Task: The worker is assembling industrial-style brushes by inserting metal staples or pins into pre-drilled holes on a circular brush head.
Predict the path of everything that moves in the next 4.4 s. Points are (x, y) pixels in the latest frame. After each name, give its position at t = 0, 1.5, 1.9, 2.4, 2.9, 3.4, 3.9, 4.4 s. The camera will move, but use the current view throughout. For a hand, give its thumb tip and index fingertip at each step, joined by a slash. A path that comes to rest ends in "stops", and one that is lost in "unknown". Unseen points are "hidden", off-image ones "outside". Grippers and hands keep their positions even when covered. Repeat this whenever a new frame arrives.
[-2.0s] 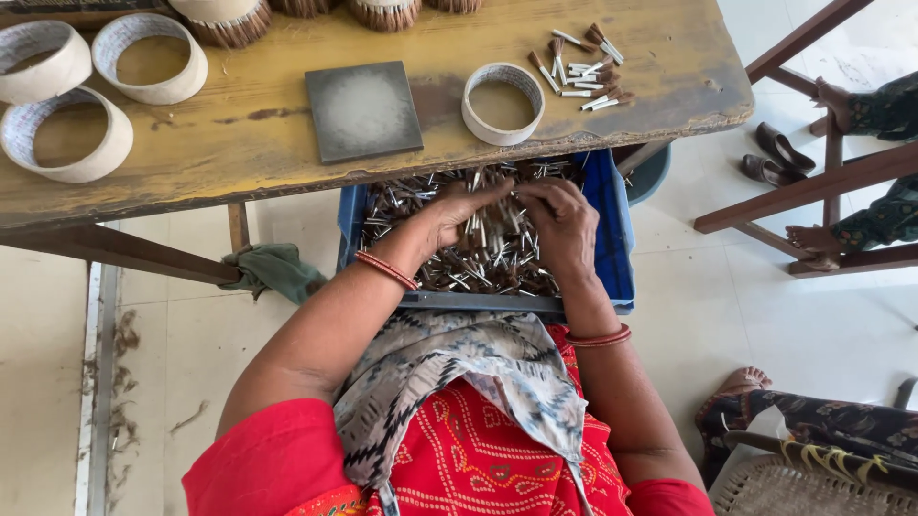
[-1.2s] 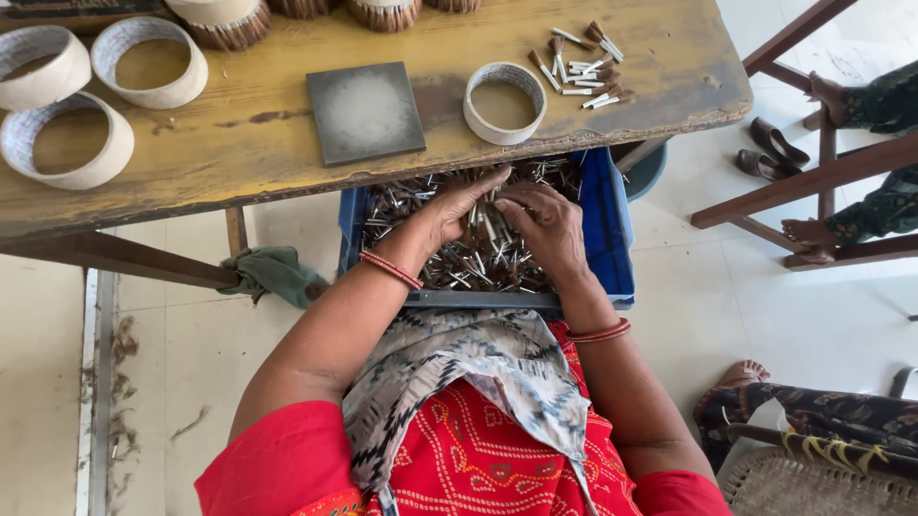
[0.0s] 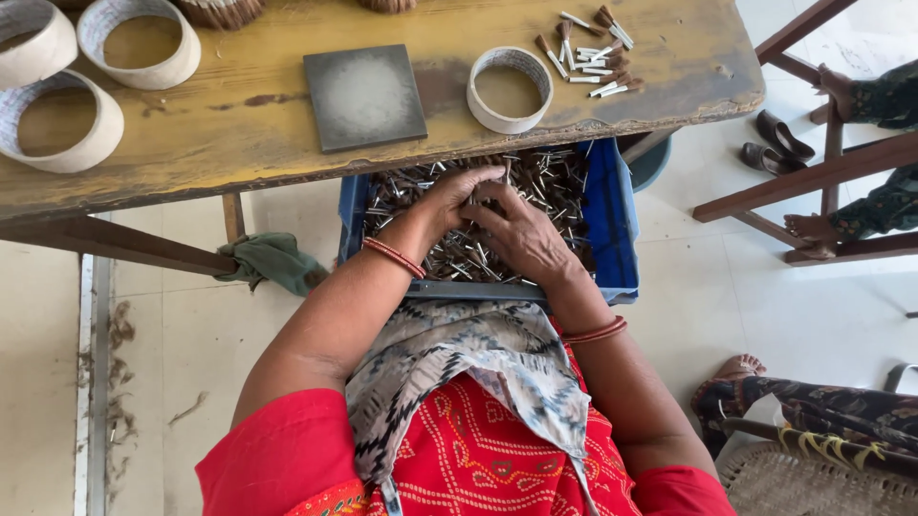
left hand: (501, 166)/(503, 173) (503, 215)/(500, 182) (506, 171)/(507, 181) (512, 204)/(503, 197) (520, 223)/(525, 209) (507, 206)/(501, 197) (511, 188)/(517, 186) (494, 166)/(500, 176)
right hand: (486, 235)/(470, 208) (498, 203)/(508, 168) (516, 197)/(516, 184) (516, 200)/(511, 184) (484, 230)/(512, 159) (513, 201)/(509, 187) (488, 222)/(500, 166) (502, 228)/(492, 208)

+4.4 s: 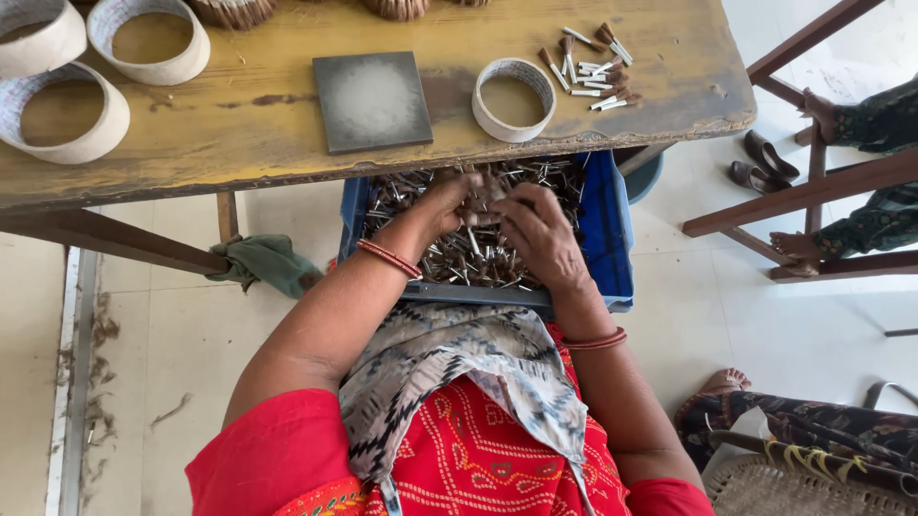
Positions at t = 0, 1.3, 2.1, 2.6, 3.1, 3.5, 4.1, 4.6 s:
bunch of small brown brush heads with metal ferrules: (480, 198) (508, 192) (506, 193) (487, 201) (492, 182) (493, 193) (503, 198) (488, 204)
left hand: (489, 169)/(495, 179) (509, 217)/(506, 190) (512, 215)/(511, 189) (506, 177)/(513, 183) (506, 208)/(496, 181) (512, 207)/(504, 184) (515, 229)/(529, 201) (512, 181)/(515, 188)
right hand: (498, 229)/(489, 209) (512, 198)/(521, 168) (505, 200)/(514, 167) (512, 200)/(511, 188) (504, 205)/(501, 191) (519, 198)/(521, 188) (480, 236)/(500, 172) (499, 205)/(507, 192)

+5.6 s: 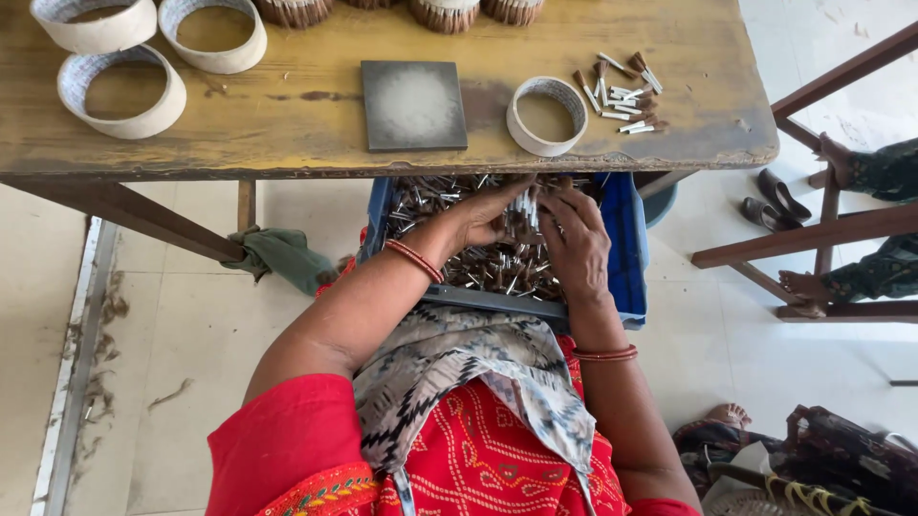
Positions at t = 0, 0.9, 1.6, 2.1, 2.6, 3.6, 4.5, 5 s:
bunch of small brown brush heads with metal ferrules: (522, 211) (507, 196) (514, 206) (515, 207) (516, 213) (510, 195) (518, 215) (525, 204)
left hand: (529, 180)/(538, 195) (521, 218)/(518, 198) (532, 194)/(536, 193) (533, 207)/(530, 203) (532, 236)/(539, 226) (526, 214)/(524, 199) (534, 237)/(546, 214) (541, 224)/(548, 208)
right hand: (538, 219)/(540, 200) (525, 213)/(526, 193) (540, 211)/(542, 199) (540, 212)/(543, 201) (498, 240)/(518, 177) (524, 217)/(529, 204) (503, 245)/(521, 177) (574, 195)/(568, 189)

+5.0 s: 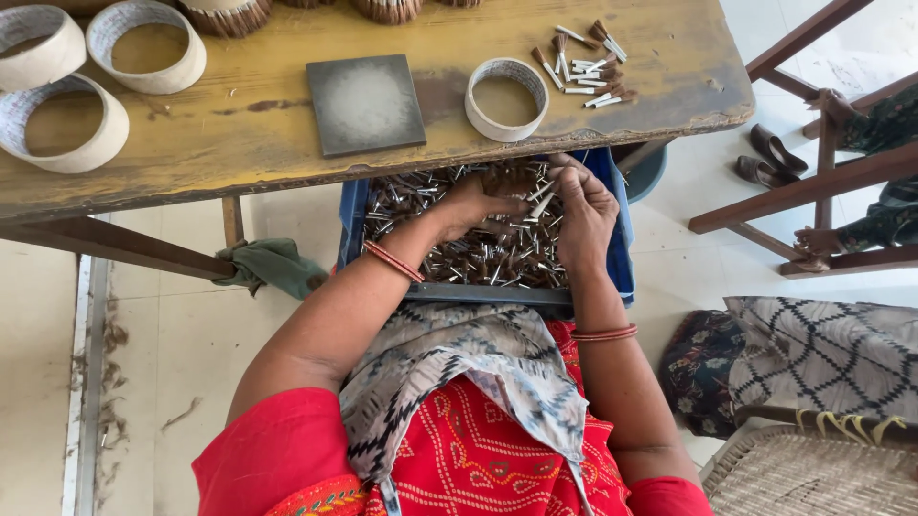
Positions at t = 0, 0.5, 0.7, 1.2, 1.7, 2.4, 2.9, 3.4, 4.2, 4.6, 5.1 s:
bunch of small brown brush heads with metal ferrules: (505, 191) (514, 202) (509, 192) (514, 196) (518, 200) (493, 185) (500, 185) (494, 213) (503, 202) (504, 200) (517, 196)
left hand: (522, 211)/(529, 192) (520, 226)/(526, 189) (520, 218)/(523, 183) (524, 219)/(526, 170) (524, 227)/(533, 176) (511, 199)/(510, 180) (510, 199)/(511, 184) (514, 216)/(524, 193) (519, 223)/(529, 205) (514, 223)/(518, 201) (520, 255)/(524, 168)
right hand: (553, 178)/(547, 172) (527, 187)/(527, 178) (547, 176)/(544, 172) (520, 187)/(524, 176) (527, 186)/(525, 179) (508, 197)/(511, 181) (501, 208)/(508, 194) (474, 236)/(496, 166) (477, 240)/(493, 169) (484, 243)/(488, 180) (494, 212)/(513, 194)

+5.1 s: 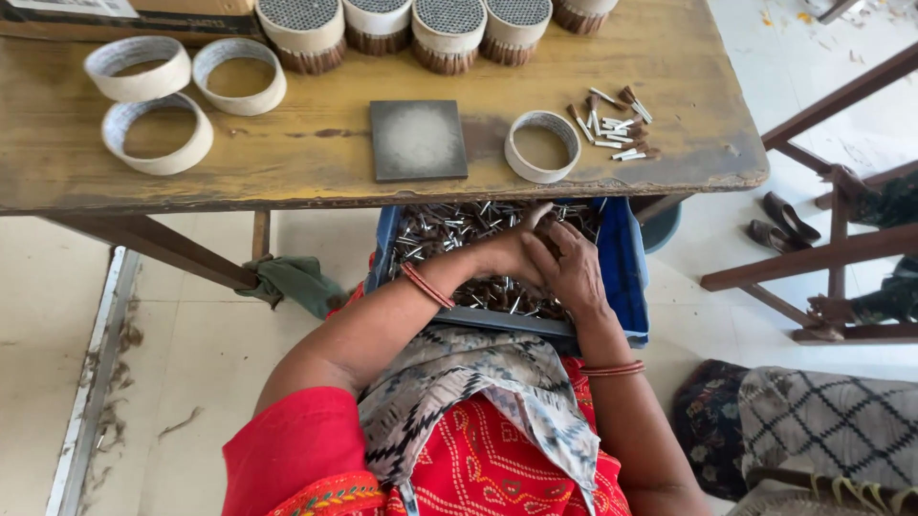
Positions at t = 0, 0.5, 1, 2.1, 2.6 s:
bunch of small brown brush heads with metal ferrules: (541, 234) (595, 233) (531, 136) (517, 126) (517, 126)
left hand: (544, 288)/(552, 208) (531, 300)/(539, 273) (530, 313)/(535, 288) (513, 275)/(508, 242) (518, 260)/(489, 215)
right hand: (524, 245)/(542, 231) (611, 175)/(597, 188) (500, 105)/(513, 91) (551, 289)/(567, 263) (522, 325)/(551, 262)

